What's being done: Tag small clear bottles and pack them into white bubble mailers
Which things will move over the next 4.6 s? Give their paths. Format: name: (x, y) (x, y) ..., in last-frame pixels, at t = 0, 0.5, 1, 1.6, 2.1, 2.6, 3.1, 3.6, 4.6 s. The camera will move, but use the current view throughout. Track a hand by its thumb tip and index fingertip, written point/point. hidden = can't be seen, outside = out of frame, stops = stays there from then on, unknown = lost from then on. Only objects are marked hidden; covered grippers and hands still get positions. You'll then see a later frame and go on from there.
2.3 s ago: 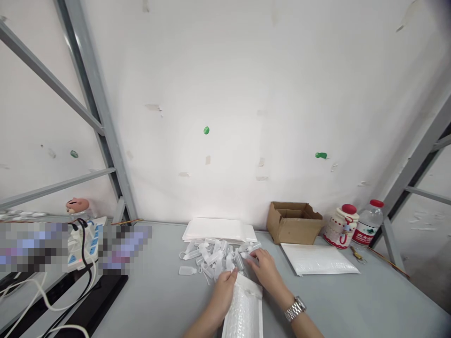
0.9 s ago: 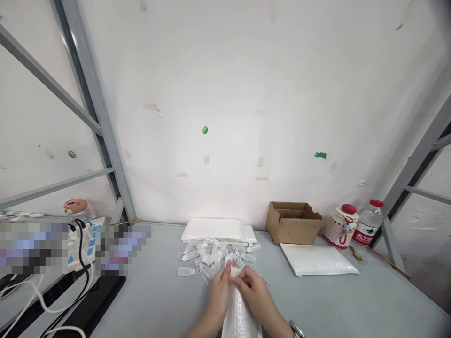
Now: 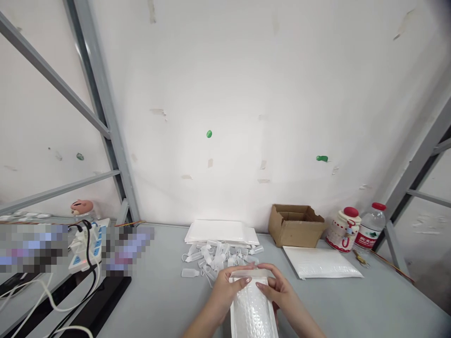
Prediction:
white bubble mailer: (252, 308) (260, 315) (293, 288) (326, 260) stops
white bubble mailer: (221, 230) (221, 230) (221, 230) (221, 230) (216, 230) (222, 217) (248, 213) (245, 227) (303, 314)
white bubble mailer: hidden hidden hidden hidden hidden (213, 232) (238, 239) (242, 246) (214, 231)
left hand: (251, 277)/(252, 266) (254, 281)/(251, 256) (247, 271)/(247, 263) (250, 277)/(251, 272) (259, 294)/(259, 288) (258, 292)/(259, 287) (242, 267)/(247, 262) (225, 246)/(230, 248) (213, 233)/(223, 245)
right hand: (258, 281)/(256, 270) (269, 289)/(264, 276) unknown

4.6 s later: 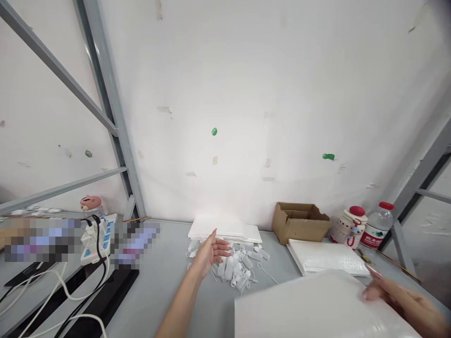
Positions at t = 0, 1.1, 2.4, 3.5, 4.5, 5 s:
white bubble mailer: (310, 308) (264, 310) (264, 307) (255, 306) (254, 304) (260, 298)
small clear bottle: hidden hidden (265, 273) (254, 269) hidden hidden
left hand: (218, 229)/(228, 241) (267, 309)/(269, 292) (268, 296)/(261, 283) (244, 260)/(248, 274) (242, 257)/(247, 269) (249, 262)/(240, 281)
right hand: (367, 269)/(372, 292) (265, 250)/(263, 247) (261, 267)/(263, 272) (249, 267)/(254, 268) (250, 262)/(251, 277) (263, 235)/(257, 236)

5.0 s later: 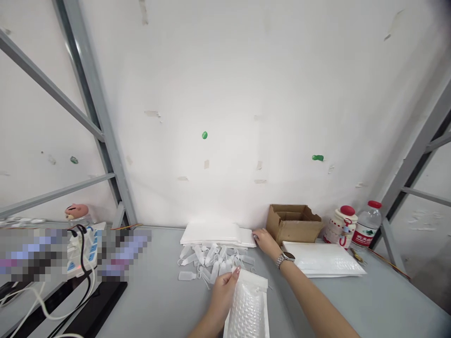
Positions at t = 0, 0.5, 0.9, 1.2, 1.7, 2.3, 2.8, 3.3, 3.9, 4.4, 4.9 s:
white bubble mailer: (248, 308) (255, 322) (256, 319) (252, 322) (251, 318) (241, 311) (240, 313) (239, 315) (252, 317) (241, 322) (246, 320)
small white cap with thin tube: hidden hidden hidden (232, 262) (233, 251) (240, 266) hidden hidden hidden hidden hidden
left hand: (241, 268)/(233, 288) (255, 285)/(239, 301) (255, 286)/(239, 302) (256, 290)/(240, 303) (251, 280)/(239, 297) (230, 261)/(237, 270) (230, 261)/(233, 274) (232, 263)/(233, 278) (228, 275)/(224, 272) (225, 254)/(220, 240) (235, 263)/(238, 273)
right hand: (257, 238)/(251, 239) (258, 251)/(251, 249) (255, 255)/(250, 247) (228, 273)/(228, 264) (235, 255)/(234, 251) (240, 265)/(237, 252) (236, 271)/(234, 280) (232, 284)/(246, 300) (241, 302)/(241, 289) (229, 311)/(226, 297) (235, 289)/(236, 281)

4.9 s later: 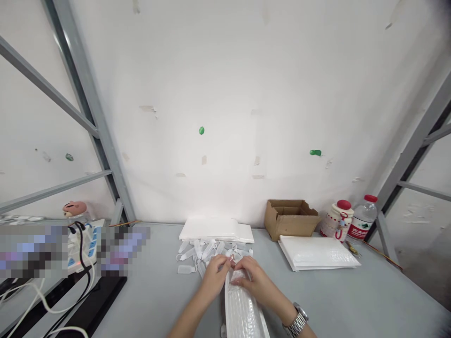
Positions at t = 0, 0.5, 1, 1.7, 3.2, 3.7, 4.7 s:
white bubble mailer: (243, 310) (250, 299) (249, 291) (246, 302) (364, 237) (324, 244) (318, 245)
left hand: (233, 257)/(236, 266) (240, 265)/(242, 254) (248, 277)/(251, 272) (248, 277)/(252, 277) (239, 260)/(240, 275) (235, 256)/(235, 263) (188, 241)/(187, 240)
right hand: (233, 281)/(234, 273) (242, 260)/(243, 262) (258, 245)/(251, 248) (263, 248)/(256, 247) (383, 256)/(389, 239) (308, 261)/(292, 249) (232, 309)/(224, 306)

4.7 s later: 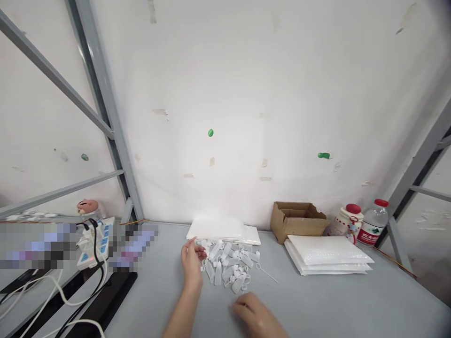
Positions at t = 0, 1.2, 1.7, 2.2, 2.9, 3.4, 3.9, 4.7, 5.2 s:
white bubble mailer: (216, 227) (216, 227) (216, 227) (216, 227) (216, 227) (216, 227) (216, 227) (223, 222) (301, 225)
small white cap with thin tube: hidden hidden hidden (234, 257) (245, 264) (241, 269) hidden hidden hidden
left hand: (196, 240)/(195, 240) (234, 261)/(229, 266) (234, 281)/(237, 272) (238, 262)/(234, 256) (248, 274)/(242, 260) (241, 276)/(243, 267) (233, 274)/(237, 250) (241, 269)/(235, 248) (230, 260)/(226, 247)
right hand: (240, 311)/(232, 307) (257, 260)/(254, 263) (256, 266)/(253, 269) (257, 260)/(254, 260) (253, 264)/(251, 264) (244, 238)/(243, 235) (235, 230)/(243, 226) (248, 216)/(248, 224) (332, 207)/(345, 192)

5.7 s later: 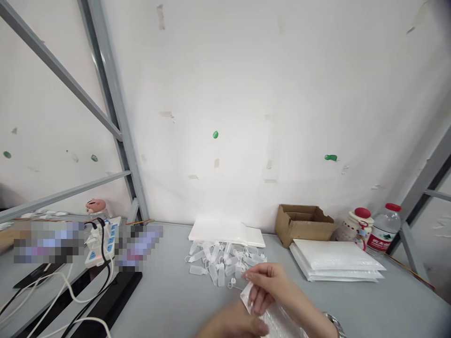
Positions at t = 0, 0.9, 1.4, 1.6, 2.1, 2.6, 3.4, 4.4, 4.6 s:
white bubble mailer: (273, 316) (263, 305) (257, 308) (258, 308) (276, 321) (267, 318) (264, 304) (263, 307) (257, 305)
small clear bottle: hidden hidden hidden hidden hidden hidden (259, 231) (255, 261) (263, 267)
right hand: (246, 269)/(243, 274) (265, 253)/(261, 258) (264, 266)/(269, 269) (259, 270)/(276, 281) (249, 252)/(241, 247) (232, 249)/(228, 251) (264, 234)/(261, 237) (261, 257)/(262, 264) (267, 263)/(267, 265)

